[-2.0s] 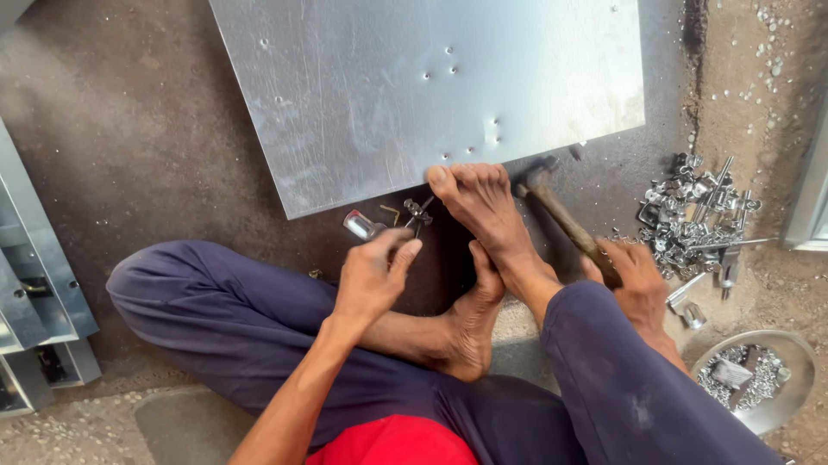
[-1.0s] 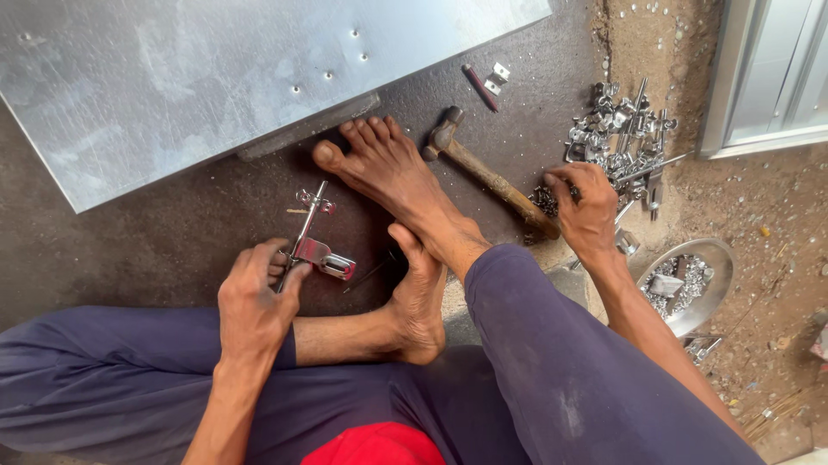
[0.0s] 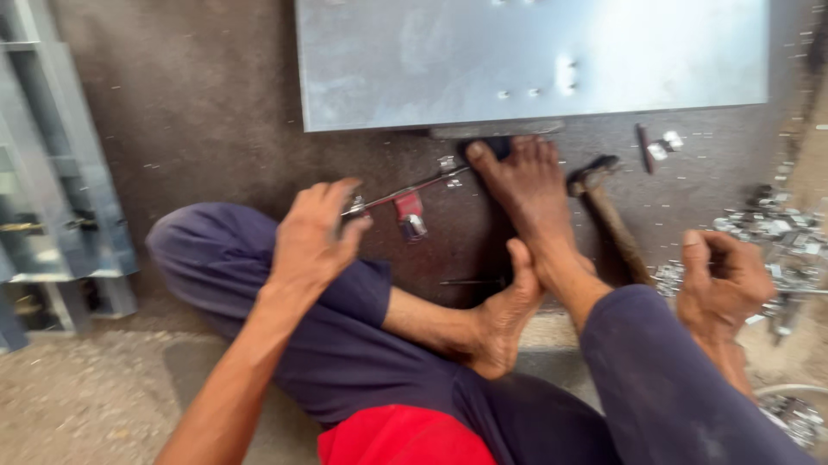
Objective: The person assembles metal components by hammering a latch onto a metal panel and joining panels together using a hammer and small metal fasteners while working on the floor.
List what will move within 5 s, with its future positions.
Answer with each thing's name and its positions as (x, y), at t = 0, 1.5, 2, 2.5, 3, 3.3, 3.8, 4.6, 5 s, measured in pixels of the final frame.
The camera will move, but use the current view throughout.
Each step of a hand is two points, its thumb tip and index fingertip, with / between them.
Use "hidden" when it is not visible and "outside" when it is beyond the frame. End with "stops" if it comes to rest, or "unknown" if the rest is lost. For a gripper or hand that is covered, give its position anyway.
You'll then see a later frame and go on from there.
sliding latch bolt with hasp: (408, 200) (417, 198) (417, 200) (415, 199) (447, 210) stops
small steel guide bracket: (353, 207) (374, 202) (377, 210) (364, 223) (368, 218) (499, 164) (530, 160) (540, 178) (515, 94)
left hand: (359, 222)/(353, 184) (391, 208)/(360, 184) (389, 215)/(365, 181) (364, 224)/(364, 209) (357, 212)/(361, 202) (493, 183)/(496, 170) (528, 193)/(527, 169) (522, 191)/(530, 167) (494, 96)/(493, 86)
right hand: (500, 177)/(484, 153) (482, 174)/(468, 157) (576, 176)/(587, 179) (558, 186)/(567, 181) (560, 185)/(566, 180) (546, 181)/(548, 173) (544, 185)/(548, 171) (556, 163)/(559, 150) (539, 89)/(543, 79)

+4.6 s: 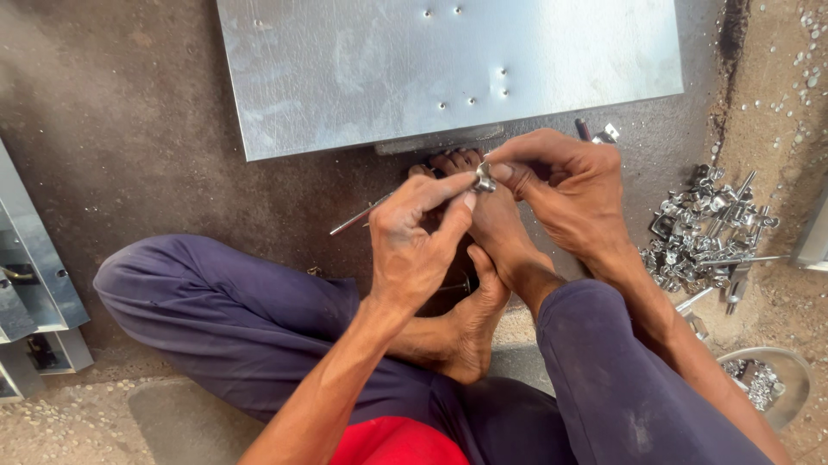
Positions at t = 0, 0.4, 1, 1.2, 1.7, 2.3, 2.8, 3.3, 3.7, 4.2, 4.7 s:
galvanized metal panel: (449, 39) (449, 39) (449, 39) (449, 39) outside outside outside outside outside outside outside
wooden-handled hammer: (579, 234) (579, 234) (579, 234) (579, 234) (579, 234) (579, 234) (579, 234) (579, 234) (579, 234) (579, 234) (566, 216)
small steel guide bracket: (484, 178) (455, 94) (457, 94) (452, 110) (456, 111) hidden hidden hidden hidden hidden hidden
rectangular steel anvil block: (437, 139) (437, 139) (437, 139) (437, 139) (437, 139) hidden hidden (459, 98) (490, 26) hidden hidden
left hand: (466, 193)/(472, 168) (433, 97)/(432, 86) (428, 92)/(447, 79) (430, 108)/(438, 94) (277, 146)/(273, 130) (568, 118)/(580, 97) (448, 79)/(465, 97) (409, 13)/(420, 35) outside (442, 98)/(434, 101) (429, 90)/(426, 74)
right hand: (498, 162)/(500, 148) (478, 87)/(482, 76) (480, 84)/(477, 65) (473, 108)/(463, 60) (449, 163)/(448, 103) outside (554, 76)/(503, 92) (437, 144)/(473, 50) (469, 32)/(496, 0) (567, 52)/(567, 61) (483, 168)/(479, 123)

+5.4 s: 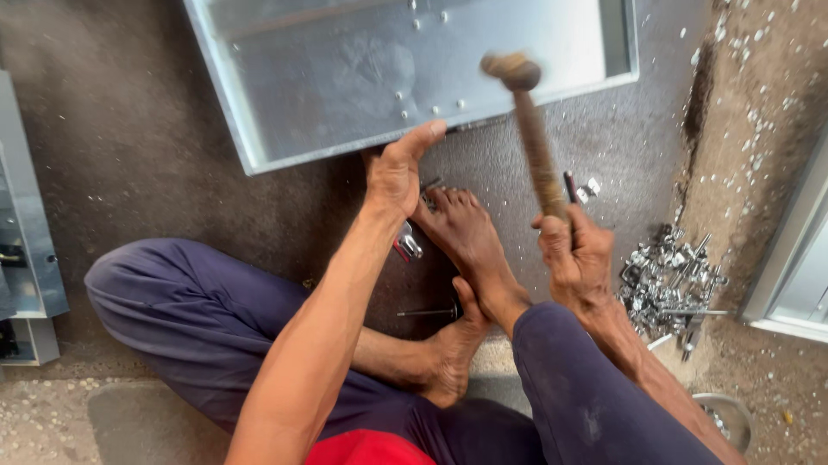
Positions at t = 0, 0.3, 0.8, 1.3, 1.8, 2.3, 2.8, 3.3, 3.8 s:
galvanized metal panel: (414, 45) (419, 56) (414, 46) (479, 16) (477, 34) (480, 40) (495, 29) (478, 20) (478, 20)
wooden-handled hammer: (537, 149) (610, 142) (507, 173) (607, 55) (608, 145) (524, 163) (554, 223) (533, 264) (533, 264)
small steel catch bracket: (587, 190) (587, 190) (587, 190) (587, 190) (587, 190) (587, 190) (587, 190) (596, 205) (546, 203)
left hand: (438, 132)/(428, 114) (441, 135)/(431, 115) (440, 141)/(435, 127) (474, 106)/(469, 108) (457, 118)/(416, 85) (455, 120)/(420, 92) (459, 118)/(421, 107) (605, 189)/(619, 190) (553, 211)/(547, 186)
right hand: (544, 222)/(538, 234) (573, 235)/(567, 244) (480, 221)/(480, 211) (549, 106)/(582, 96) (580, 221)/(563, 218) (546, 233)/(555, 243) (555, 260)/(555, 264) (651, 267)/(661, 257) (635, 269)/(635, 263)

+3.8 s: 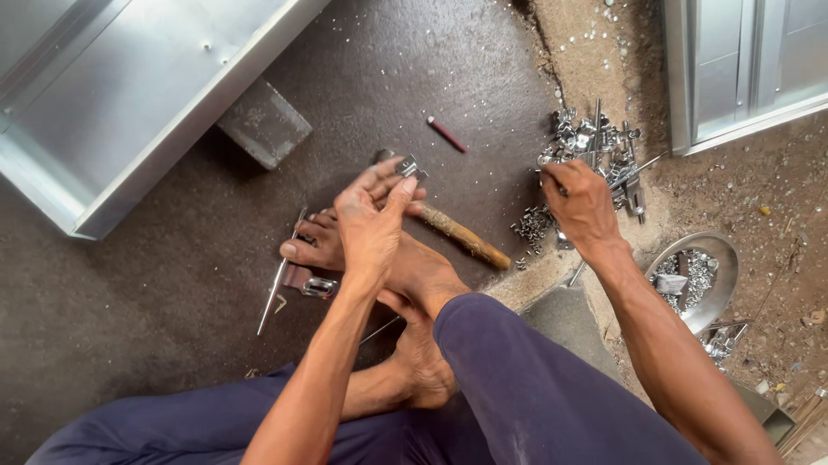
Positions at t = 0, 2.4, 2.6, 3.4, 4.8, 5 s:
galvanized metal panel: (116, 71) outside outside hidden (198, 46) (197, 47)
small steel catch bracket: (410, 171) outside outside hidden hidden hidden
left hand: (413, 180)/(400, 154) outside outside unknown
right hand: (547, 177)/(546, 170) outside outside (60, 8)/outside (377, 133)/(401, 126) (382, 142)/(404, 121)

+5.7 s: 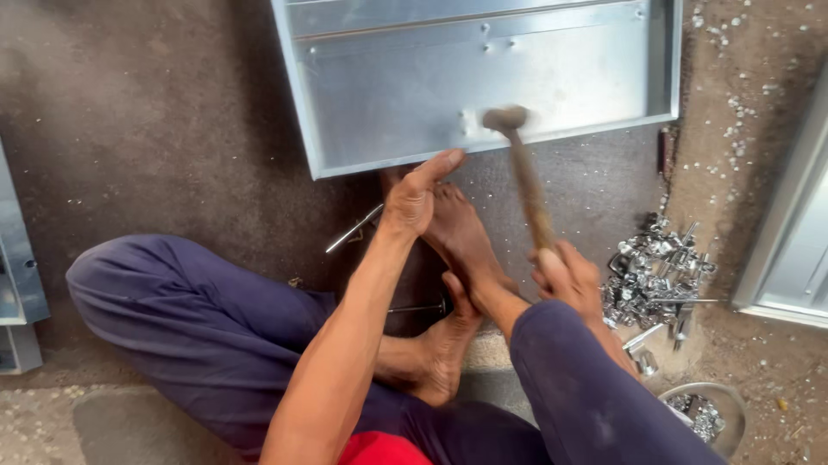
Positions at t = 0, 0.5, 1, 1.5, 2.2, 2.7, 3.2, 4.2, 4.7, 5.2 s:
galvanized metal panel: (481, 52) (494, 72) (495, 55) (544, 21) (490, 34) (515, 32) (517, 42) (527, 41) (539, 14) (538, 65)
wooden-handled hammer: (530, 194) (718, 272) (555, 192) (692, 209) (692, 209) (692, 209) (606, 233) (599, 197) (582, 213) (641, 244)
left hand: (456, 165)/(464, 155) (455, 168)/(457, 151) (458, 165)/(459, 155) (498, 68)/(490, 71) (436, 118)/(438, 126) (358, 42)/(317, 49) (393, 94)/(363, 90) (399, 94)/(361, 90) (473, 148)/(441, 110) outside/(441, 36)
right hand: (555, 265)/(541, 266) (543, 242)/(540, 240) (562, 257)/(564, 265) (506, 181)/(544, 135) (487, 140)/(507, 95) (535, 186)/(560, 148) (589, 290)/(581, 276) (453, 204)/(448, 182) (568, 262)/(579, 246) (524, 251)/(516, 243)

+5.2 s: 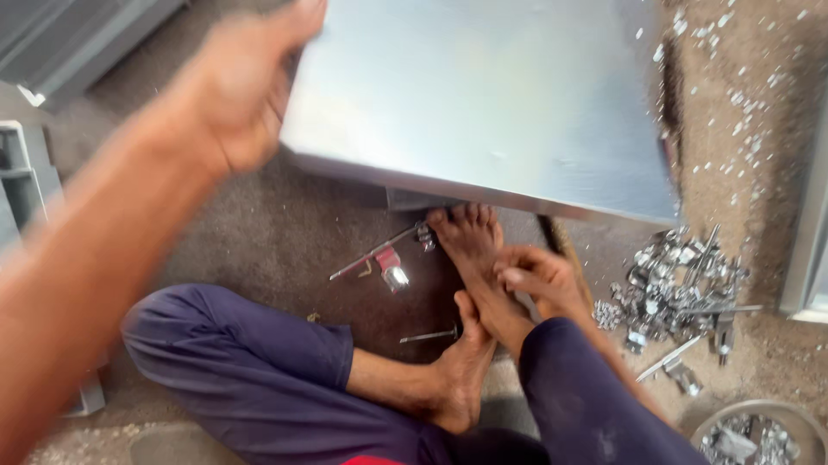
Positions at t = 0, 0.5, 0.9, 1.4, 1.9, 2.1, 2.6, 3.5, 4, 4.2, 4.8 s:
galvanized metal panel: (485, 90) (510, 105) (515, 110) (520, 113) (470, 122) stops
sliding latch bolt with hasp: (383, 256) (373, 259) (372, 258) (382, 255) (355, 215) (433, 192) (448, 179) (450, 105) (415, 92) stops
small steel catch bracket: hidden (413, 68) (422, 65) (422, 68) (394, 146) (394, 146) (394, 146) (394, 146) hidden hidden hidden
left hand: (343, 39)/(379, 82) (400, 250)/(395, 233) (375, 260)/(400, 236) (391, 260)/(423, 232) (345, 207)/(354, 182) (442, 185)/(476, 169) (473, 185)/(494, 168) (490, 101)/(499, 100) (436, 98)/(433, 81) (434, 97)/(433, 85) (445, 96)/(440, 87)
right hand: (508, 265)/(500, 258) (578, 196)/(560, 217) (568, 190)/(556, 207) (575, 193)/(561, 207) (576, 275)/(564, 278) (634, 291)/(639, 279) (639, 270)/(643, 258) (649, 214)/(652, 213) (476, 57)/(478, 54) (464, 68)/(466, 66) (455, 79)/(460, 72)

